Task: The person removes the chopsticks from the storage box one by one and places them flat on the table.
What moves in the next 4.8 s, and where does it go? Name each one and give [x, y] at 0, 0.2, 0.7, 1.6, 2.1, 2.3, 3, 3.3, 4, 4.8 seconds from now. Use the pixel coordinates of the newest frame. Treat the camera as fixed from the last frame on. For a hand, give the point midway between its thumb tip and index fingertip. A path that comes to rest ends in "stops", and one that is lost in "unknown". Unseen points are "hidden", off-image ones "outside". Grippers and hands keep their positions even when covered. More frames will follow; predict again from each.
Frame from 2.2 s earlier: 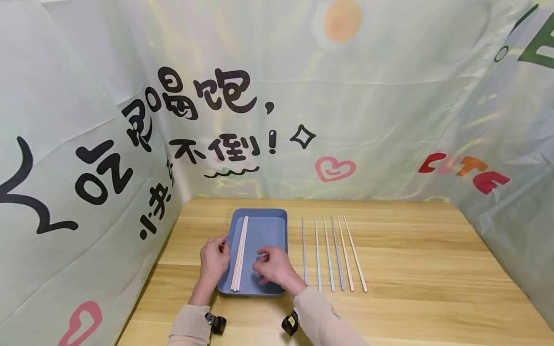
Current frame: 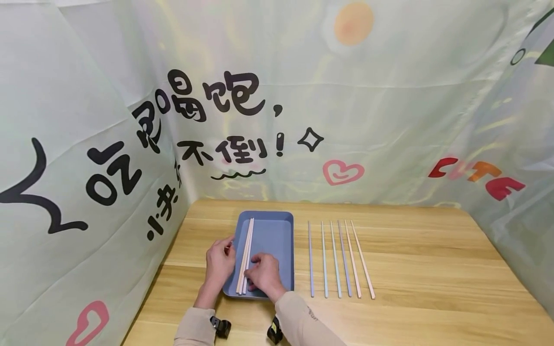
pale pink chopstick: [248, 256] [251, 256] [253, 256] [253, 256] [257, 257] [259, 257] [284, 245] [293, 243] [318, 241] [344, 245]
right hand: [251, 270] [253, 270] [255, 272] [256, 270] [258, 273] [260, 273] [286, 258] [295, 255] [322, 254] [350, 257]

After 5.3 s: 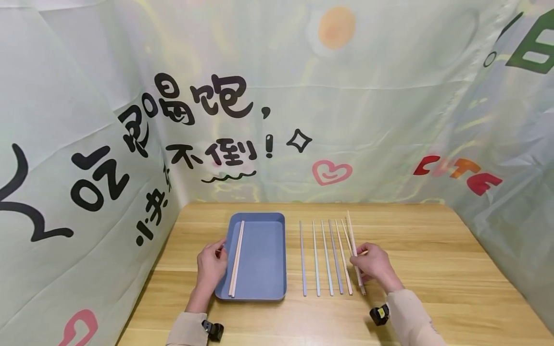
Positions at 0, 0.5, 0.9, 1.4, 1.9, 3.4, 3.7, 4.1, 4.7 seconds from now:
right hand: [360, 259] [367, 263] [368, 266] [368, 267] [355, 254] [270, 257] [261, 263] [251, 268] [242, 271]

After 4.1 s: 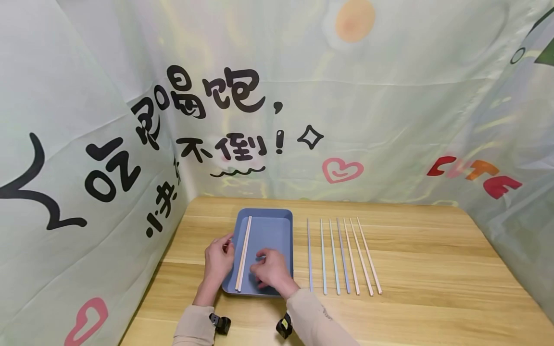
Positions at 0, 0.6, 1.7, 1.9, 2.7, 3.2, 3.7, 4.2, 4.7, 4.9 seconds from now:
pale pink chopstick: [245, 254] [245, 254] [248, 253] [248, 253] [255, 252] [259, 252] [272, 244] [284, 238] [309, 236] [317, 237]
right hand: [259, 264] [249, 267] [250, 269] [250, 270] [257, 269] [263, 272] [275, 264] [288, 257] [315, 253] [323, 254]

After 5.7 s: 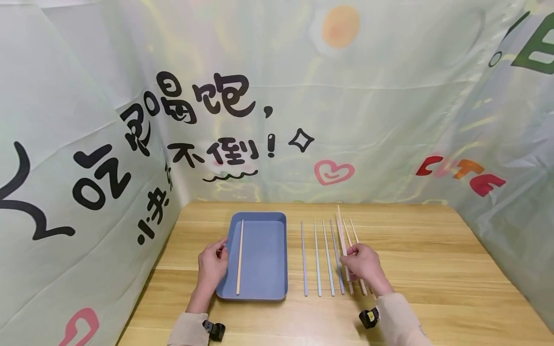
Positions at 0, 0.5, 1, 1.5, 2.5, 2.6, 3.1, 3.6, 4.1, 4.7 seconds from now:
pale pink chopstick: [344, 243] [361, 246] [369, 252] stops
right hand: [350, 259] [368, 262] [377, 267] [378, 271] [377, 265] [373, 263] [329, 253] [297, 253] [275, 260] [252, 266]

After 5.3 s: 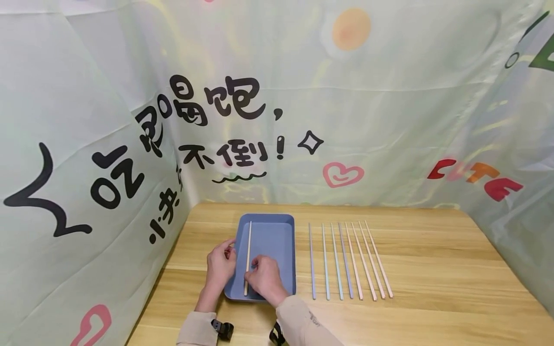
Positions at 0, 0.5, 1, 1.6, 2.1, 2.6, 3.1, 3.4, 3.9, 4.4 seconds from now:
pale peach chopstick: [248, 258] [248, 258] [250, 259] [256, 253] [282, 242] [307, 238] [333, 240] [347, 244] [374, 251] [385, 256]
right hand: [253, 273] [249, 273] [252, 276] [260, 269] [286, 257] [312, 251] [340, 255] [355, 259] [381, 265] [394, 270]

